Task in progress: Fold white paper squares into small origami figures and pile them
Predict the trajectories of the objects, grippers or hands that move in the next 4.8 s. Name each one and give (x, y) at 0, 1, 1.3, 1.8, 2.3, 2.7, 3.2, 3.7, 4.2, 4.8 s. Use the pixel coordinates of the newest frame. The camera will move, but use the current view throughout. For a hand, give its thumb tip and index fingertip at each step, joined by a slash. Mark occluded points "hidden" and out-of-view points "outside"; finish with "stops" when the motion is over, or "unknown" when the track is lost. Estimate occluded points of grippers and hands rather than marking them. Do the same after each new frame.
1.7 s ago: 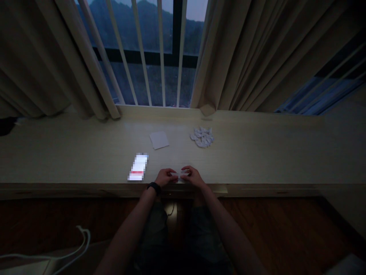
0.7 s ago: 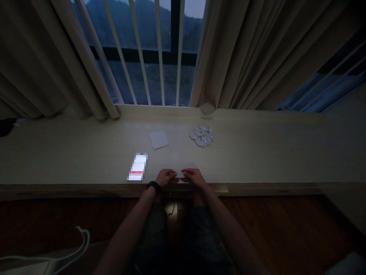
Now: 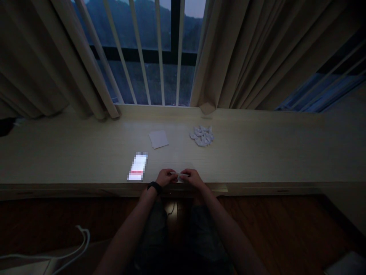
right hand: (182, 176)/(180, 175) (183, 177)/(182, 174) (183, 178)/(181, 174) (183, 176)/(183, 171) (181, 177)/(182, 172) (183, 174)/(184, 174) (187, 168)/(184, 169) (184, 170)/(182, 168) (183, 173)/(181, 168) (181, 174)/(180, 168)

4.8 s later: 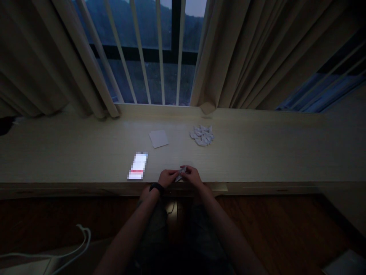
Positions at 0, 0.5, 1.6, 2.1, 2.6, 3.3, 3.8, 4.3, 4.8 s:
right hand: (182, 174)/(181, 168) (183, 174)/(184, 165) (184, 175)/(184, 175) (183, 175)/(185, 176) (185, 172)/(183, 173) (184, 175)/(184, 173) (182, 176)/(182, 168) (183, 174)/(181, 170) (183, 173)/(180, 172)

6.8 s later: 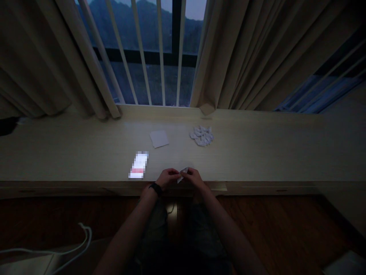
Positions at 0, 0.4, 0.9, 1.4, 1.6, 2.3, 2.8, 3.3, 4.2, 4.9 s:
left hand: (180, 176)/(179, 175) (181, 176)/(179, 175) (181, 176)/(181, 172) (181, 176)/(181, 174) (179, 175)/(180, 176) (180, 178)/(181, 180) (184, 180)/(186, 183) (187, 181)/(190, 176) (187, 179)/(189, 175) (181, 174)/(185, 174)
right hand: (182, 174)/(182, 174) (183, 173)/(183, 174) (183, 174)/(182, 174) (182, 174)/(184, 175) (183, 174)/(183, 175) (184, 176)/(185, 180) (186, 175)/(186, 181) (188, 177)/(186, 178) stops

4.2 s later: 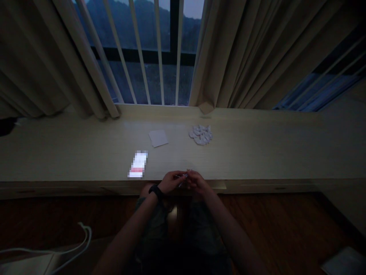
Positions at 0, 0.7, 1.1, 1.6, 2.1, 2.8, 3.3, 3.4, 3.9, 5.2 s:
left hand: (186, 177)/(189, 174) (180, 172)/(184, 173) (184, 176)/(185, 174) (181, 173)/(183, 173) (179, 173)/(178, 172) (179, 171)/(179, 169) (179, 171)/(180, 169) (178, 171)/(178, 168) (181, 173)/(181, 173) (181, 173)/(178, 175)

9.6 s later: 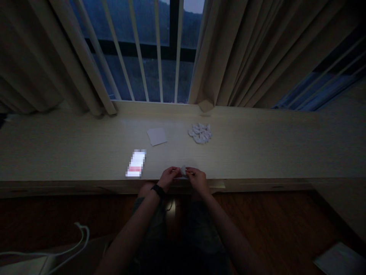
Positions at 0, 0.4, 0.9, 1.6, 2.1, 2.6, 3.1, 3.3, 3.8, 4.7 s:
small white origami figure: (183, 171) (182, 169) (183, 171) (213, 139) (211, 140) stops
left hand: (180, 170)/(180, 171) (180, 167)/(180, 170) (180, 165)/(180, 169) (173, 164)/(173, 164) (172, 164)/(172, 163) (173, 165)/(172, 167) (173, 167)/(172, 168) stops
right hand: (187, 172)/(184, 171) (186, 172)/(184, 171) (187, 171)/(182, 171) (217, 141)/(218, 141) (214, 139)/(214, 139) (201, 148)/(200, 148) (155, 148)/(152, 140) (154, 147)/(152, 142) (155, 142)/(155, 143) (157, 139)/(159, 140)

